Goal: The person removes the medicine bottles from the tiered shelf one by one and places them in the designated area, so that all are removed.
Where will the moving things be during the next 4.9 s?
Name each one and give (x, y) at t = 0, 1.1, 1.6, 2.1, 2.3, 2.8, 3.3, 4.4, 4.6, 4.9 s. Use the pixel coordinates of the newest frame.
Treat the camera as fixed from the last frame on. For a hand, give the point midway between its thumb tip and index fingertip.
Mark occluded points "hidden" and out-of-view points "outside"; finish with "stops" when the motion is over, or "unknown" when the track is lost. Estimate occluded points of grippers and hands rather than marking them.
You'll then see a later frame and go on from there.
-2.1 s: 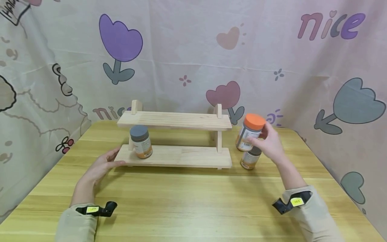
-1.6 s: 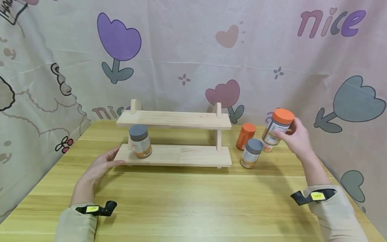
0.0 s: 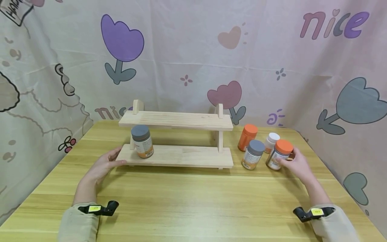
right hand: (280, 153) (292, 143) (280, 126) (244, 119) (229, 118) (188, 125) (161, 135) (136, 140) stops

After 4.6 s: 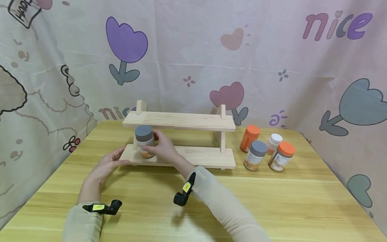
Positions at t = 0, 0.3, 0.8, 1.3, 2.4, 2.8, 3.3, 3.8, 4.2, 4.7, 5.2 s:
gray-capped medicine bottle: (146, 142) (146, 142) (151, 145) (166, 146) (208, 151) (224, 154) (247, 156) (277, 155) (298, 161) (310, 162) (311, 160)
right hand: (140, 140) (139, 140) (144, 144) (160, 144) (204, 149) (221, 152) (244, 154) (277, 155) (297, 160) (312, 161) (314, 159)

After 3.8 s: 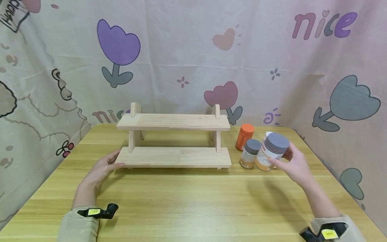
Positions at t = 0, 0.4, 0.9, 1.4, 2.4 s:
gray-capped medicine bottle: (271, 152) (291, 157) (304, 158) (305, 156) hidden
right hand: (271, 152) (290, 156) (305, 157) (307, 155) unknown

